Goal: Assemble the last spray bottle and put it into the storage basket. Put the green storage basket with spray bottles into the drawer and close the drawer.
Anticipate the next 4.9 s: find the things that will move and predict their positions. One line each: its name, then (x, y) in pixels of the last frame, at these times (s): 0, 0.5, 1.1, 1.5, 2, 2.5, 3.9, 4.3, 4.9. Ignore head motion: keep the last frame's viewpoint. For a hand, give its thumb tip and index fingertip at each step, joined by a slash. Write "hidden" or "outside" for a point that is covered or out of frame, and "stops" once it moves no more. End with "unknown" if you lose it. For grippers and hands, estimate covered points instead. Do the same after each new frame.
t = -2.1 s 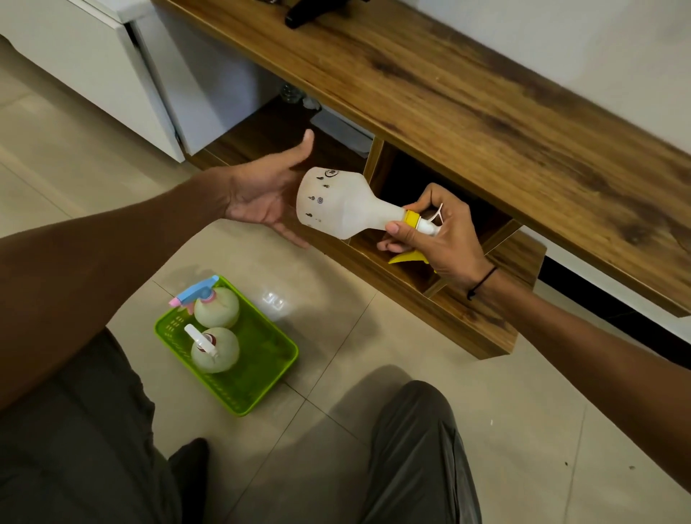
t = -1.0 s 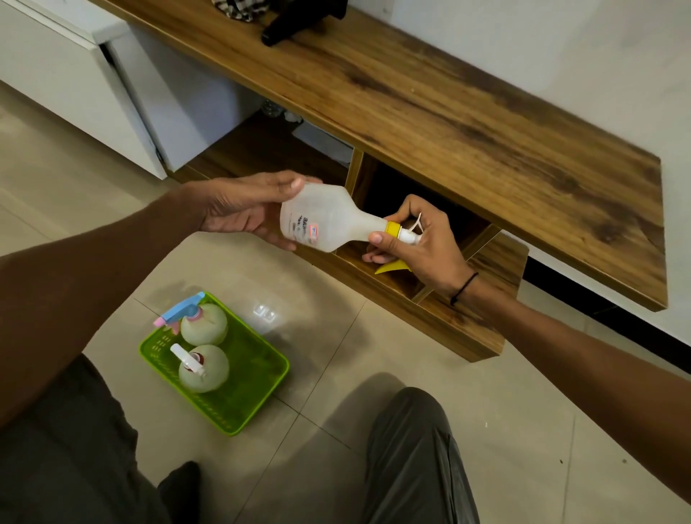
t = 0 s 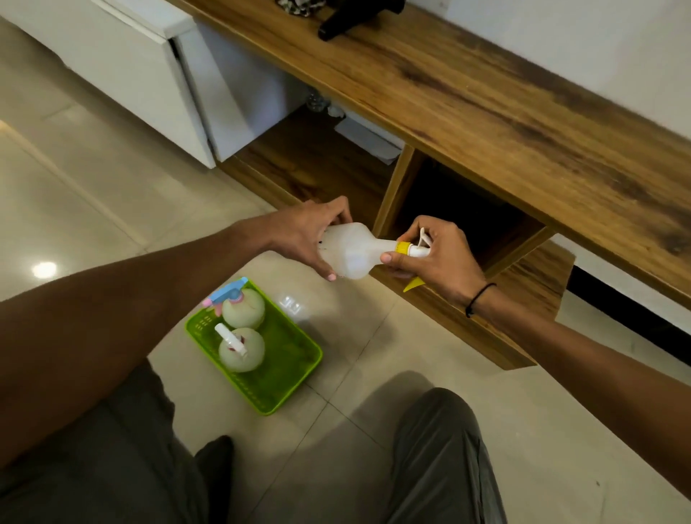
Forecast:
white spray bottle with yellow trigger: (358, 251) (316, 302) (276, 354) (275, 353) (279, 351) (234, 261) stops
left hand: (334, 282)/(349, 227) (305, 334)/(304, 282) (269, 336)/(266, 318) (257, 331)/(263, 313) (238, 304)/(240, 298) (171, 280)/(168, 297) (139, 247)/(156, 259) (72, 116)/(87, 127) (83, 105)/(98, 117)
right hand: (381, 258)/(403, 249) (325, 298)/(344, 289) (278, 334)/(278, 330) (278, 339)/(277, 333) (255, 324)/(282, 318) (269, 308)/(280, 295) (229, 206)/(231, 200) (177, 87)/(175, 79) (167, 73)/(181, 74)

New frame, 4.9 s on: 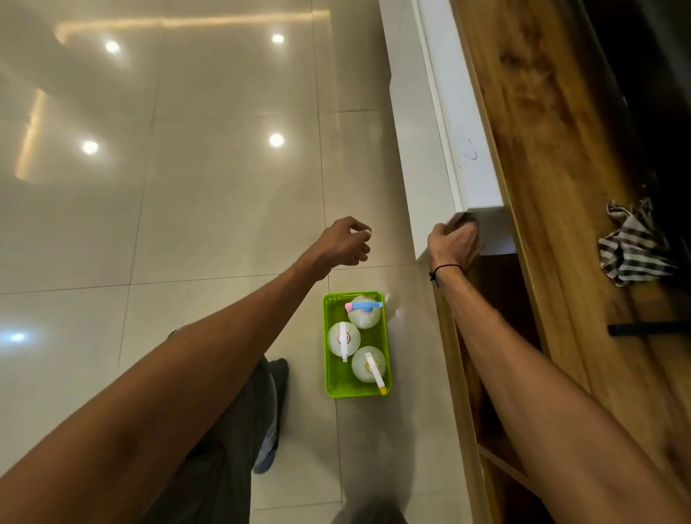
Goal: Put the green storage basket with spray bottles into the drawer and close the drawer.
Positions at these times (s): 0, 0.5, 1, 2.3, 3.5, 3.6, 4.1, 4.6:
white spray bottle with yellow trigger: (369, 365) (369, 365) (369, 365) (369, 365) (392, 346) (395, 324) (403, 122) (377, 134)
green plastic basket: (357, 345) (357, 345) (357, 345) (351, 340) (362, 310) (362, 285) (367, 80) (355, 108)
white drawer: (423, 135) (418, 134) (400, 130) (368, 136) stops
left hand: (365, 233)/(367, 236) (385, 206)/(386, 211) (358, 199)/(351, 206) (313, 298)/(311, 313) (297, 234)/(332, 276) (295, 211)/(330, 255) (303, 11)/(337, 94) (318, 48)/(337, 108)
right hand: (443, 225)/(453, 226) (423, 230)/(433, 223) (369, 209)/(361, 228) (384, 292)/(382, 304) (406, 201)/(383, 240) (409, 170)/(391, 219) outside/(414, 48) (379, 36)/(390, 84)

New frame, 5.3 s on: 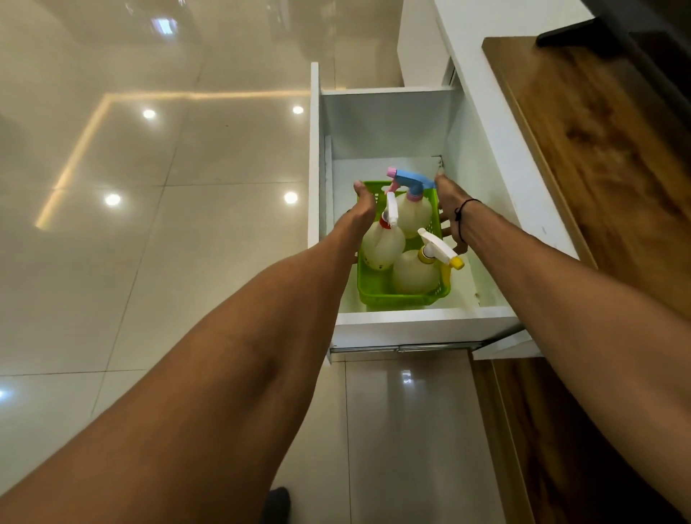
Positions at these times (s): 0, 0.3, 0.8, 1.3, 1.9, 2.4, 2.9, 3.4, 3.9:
white spray bottle with yellow trigger: (419, 268) (414, 281) (429, 287) (429, 287) (429, 287) (429, 287) hidden hidden hidden
white drawer: (399, 216) (399, 216) (399, 216) (399, 216) (410, 207) (437, 206) (455, 203) (467, 196) (472, 202)
left hand: (363, 181)/(360, 221) (361, 196)/(359, 230) (372, 189)/(359, 211) (304, 236)/(312, 230) (306, 250)/(328, 254) (405, 262)/(413, 272) (480, 263)/(479, 277) (530, 269)/(520, 278) (541, 293)/(523, 311)
right hand: (438, 175)/(429, 202) (433, 193)/(425, 218) (448, 174)/(447, 201) (363, 204)/(383, 203) (338, 338)/(317, 317) (414, 337)/(401, 325) (481, 346)/(457, 331) (504, 348)/(479, 318) (511, 367)/(508, 351)

